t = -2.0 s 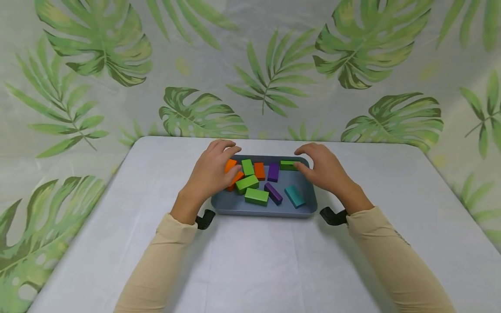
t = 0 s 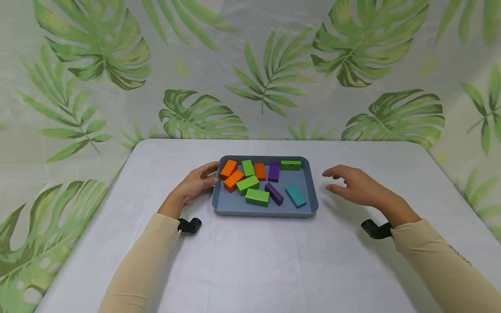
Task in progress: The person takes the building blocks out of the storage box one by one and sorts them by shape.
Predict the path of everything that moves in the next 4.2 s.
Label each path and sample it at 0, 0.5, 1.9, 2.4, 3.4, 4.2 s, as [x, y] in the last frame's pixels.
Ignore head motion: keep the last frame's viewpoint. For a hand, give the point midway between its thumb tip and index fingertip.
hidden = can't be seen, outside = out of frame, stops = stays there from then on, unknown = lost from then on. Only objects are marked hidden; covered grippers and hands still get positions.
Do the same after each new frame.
right hand: [328, 181] [321, 176] [249, 168] [242, 167] [229, 170] [228, 169]

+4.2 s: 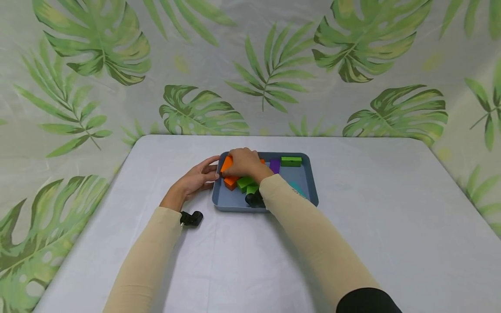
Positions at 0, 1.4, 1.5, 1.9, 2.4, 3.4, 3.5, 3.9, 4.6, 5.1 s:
orange rectangular block: [227, 164] [264, 149] [266, 148] [280, 148] [313, 143] [334, 151] [332, 152] [327, 154] [322, 157] [321, 158]
right hand: [229, 166] [263, 150] [266, 150] [281, 148] [314, 142] [333, 149] [332, 150] [326, 153] [323, 155] [321, 156]

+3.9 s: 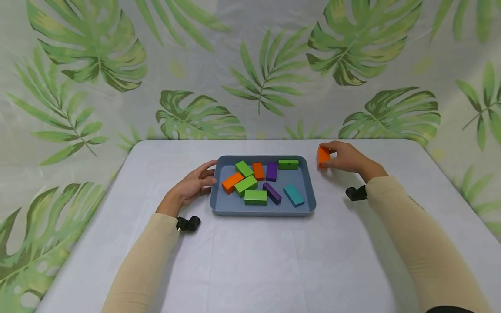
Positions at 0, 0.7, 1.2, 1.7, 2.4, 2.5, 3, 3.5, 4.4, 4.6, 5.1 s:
right hand: [323, 155] [319, 157] [318, 158] [318, 159] [314, 144] [308, 144] [278, 156] [259, 177] [256, 198] stops

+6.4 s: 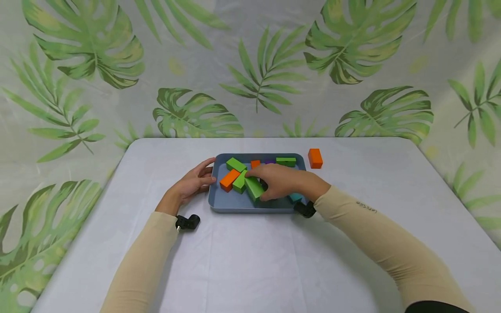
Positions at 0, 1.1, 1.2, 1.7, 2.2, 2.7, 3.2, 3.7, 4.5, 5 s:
green rectangular block: [254, 189] [304, 158] [310, 156] [327, 153] [337, 157] [334, 157] [327, 158] stops
right hand: [255, 188] [307, 158] [311, 156] [326, 152] [337, 156] [335, 156] [328, 157] [327, 156] [324, 156] [328, 150]

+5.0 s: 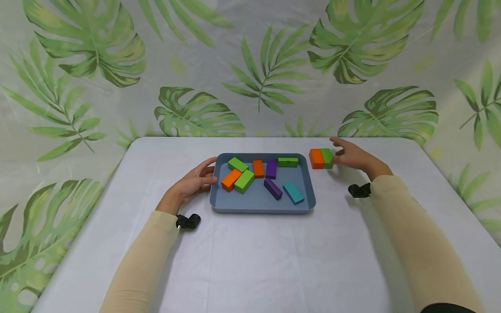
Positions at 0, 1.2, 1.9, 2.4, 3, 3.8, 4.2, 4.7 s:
green rectangular block: [244, 182] [244, 182] [244, 182] [242, 181] [247, 177] [250, 173] [258, 165] [283, 152]
right hand: [331, 150] [263, 157] [250, 170] [247, 181] [249, 176] [250, 171] [258, 165] [283, 150]

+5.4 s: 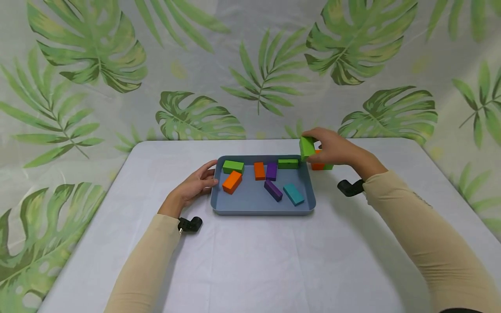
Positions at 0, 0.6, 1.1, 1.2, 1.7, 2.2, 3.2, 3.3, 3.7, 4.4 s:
green rectangular block: [308, 149] [328, 146] [339, 146] [340, 147] [341, 154] [338, 160] stops
right hand: [307, 148] [327, 146] [337, 146] [339, 147] [341, 154] [338, 160] [336, 157] [337, 157] [337, 157] [338, 151]

